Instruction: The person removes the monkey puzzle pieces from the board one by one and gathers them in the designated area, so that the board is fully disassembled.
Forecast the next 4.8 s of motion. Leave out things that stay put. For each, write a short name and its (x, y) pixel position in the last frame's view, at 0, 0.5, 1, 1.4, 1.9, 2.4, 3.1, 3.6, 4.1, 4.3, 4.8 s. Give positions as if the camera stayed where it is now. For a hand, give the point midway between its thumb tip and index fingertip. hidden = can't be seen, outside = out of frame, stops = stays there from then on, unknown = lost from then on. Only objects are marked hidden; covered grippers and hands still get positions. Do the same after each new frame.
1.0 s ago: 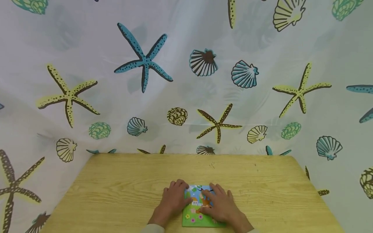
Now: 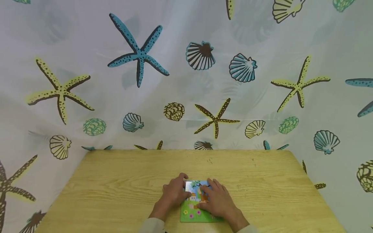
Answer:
puzzle piece with cloud and leaves: (191, 185) (187, 184) (160, 182) (147, 184) (145, 185) stops
puzzle piece with monkey tail: (202, 184) (202, 184) (202, 184) (202, 184) (202, 184) (202, 184) (202, 184) (202, 184) (200, 185) (199, 185) (183, 179)
left hand: (180, 179) (176, 175) (152, 171) (140, 173) (138, 172) (170, 174) (184, 181) (187, 183) (188, 180) (189, 179) (173, 170)
right hand: (187, 187) (188, 188) (188, 187) (188, 187) (188, 187) (188, 186) (193, 185) (196, 186) stops

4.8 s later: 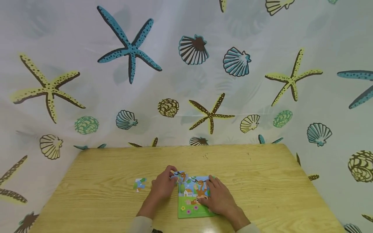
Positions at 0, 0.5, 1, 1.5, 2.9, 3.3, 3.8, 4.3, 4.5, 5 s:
puzzle piece with monkey tail: (179, 175) (161, 178) (158, 182) hidden (157, 182) stops
puzzle piece with tree branch: hidden hidden hidden (211, 181) (211, 181) (211, 181) (209, 181) (201, 177) (190, 175) (174, 179)
left hand: (169, 167) (153, 169) (149, 172) (166, 170) (196, 180) (197, 181) (197, 175) (190, 168) (181, 167) (166, 168)
right hand: (192, 182) (192, 182) (193, 182) (198, 180) (201, 184) unknown

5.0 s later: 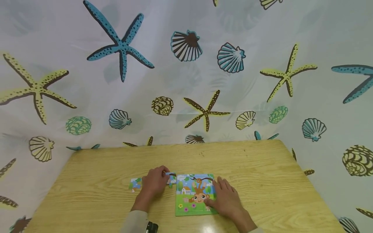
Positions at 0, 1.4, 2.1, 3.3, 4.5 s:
puzzle piece with house: (184, 191) (184, 191) (184, 191) (149, 198) (131, 199)
left hand: (161, 167) (176, 185) (175, 186) (140, 186) (154, 185)
right hand: (197, 182) (193, 183) (185, 191) stops

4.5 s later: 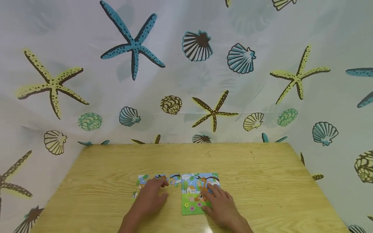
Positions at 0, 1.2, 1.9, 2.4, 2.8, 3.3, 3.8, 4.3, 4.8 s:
puzzle piece with monkey face: (200, 193) (200, 193) (203, 192) (202, 191) (202, 190) (175, 189) (157, 196) stops
left hand: (161, 182) (191, 182) (193, 181) (193, 182) (192, 176) (170, 175) (154, 181) (160, 179) (189, 181)
right hand: (190, 191) (200, 187) stops

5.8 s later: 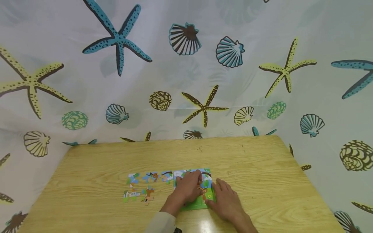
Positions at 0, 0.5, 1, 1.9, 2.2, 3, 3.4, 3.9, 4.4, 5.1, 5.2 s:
puzzle piece with monkey ear and tree: (204, 185) (198, 185) (169, 184) (167, 188) hidden hidden hidden hidden (164, 190) stops
green puzzle piece with flowers: (182, 204) (182, 204) (182, 204) (182, 204) (182, 204) (183, 201) (183, 198) (162, 200) (134, 211) (125, 217) (127, 218)
left hand: (192, 179) (187, 174) (164, 174) (160, 181) (173, 186) (177, 190) (176, 188) (156, 183) (130, 193) (122, 198) (126, 195)

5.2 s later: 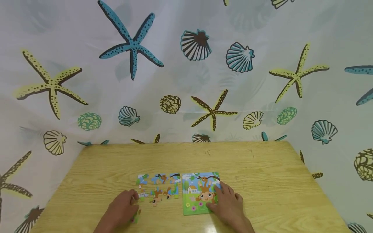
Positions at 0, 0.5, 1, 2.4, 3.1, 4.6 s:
green puzzle piece with pink flower: (202, 207) (202, 207) (202, 207) (201, 204) (169, 209) (151, 215)
left hand: (135, 195) (172, 192) (191, 190) (189, 191) (160, 195) (188, 192)

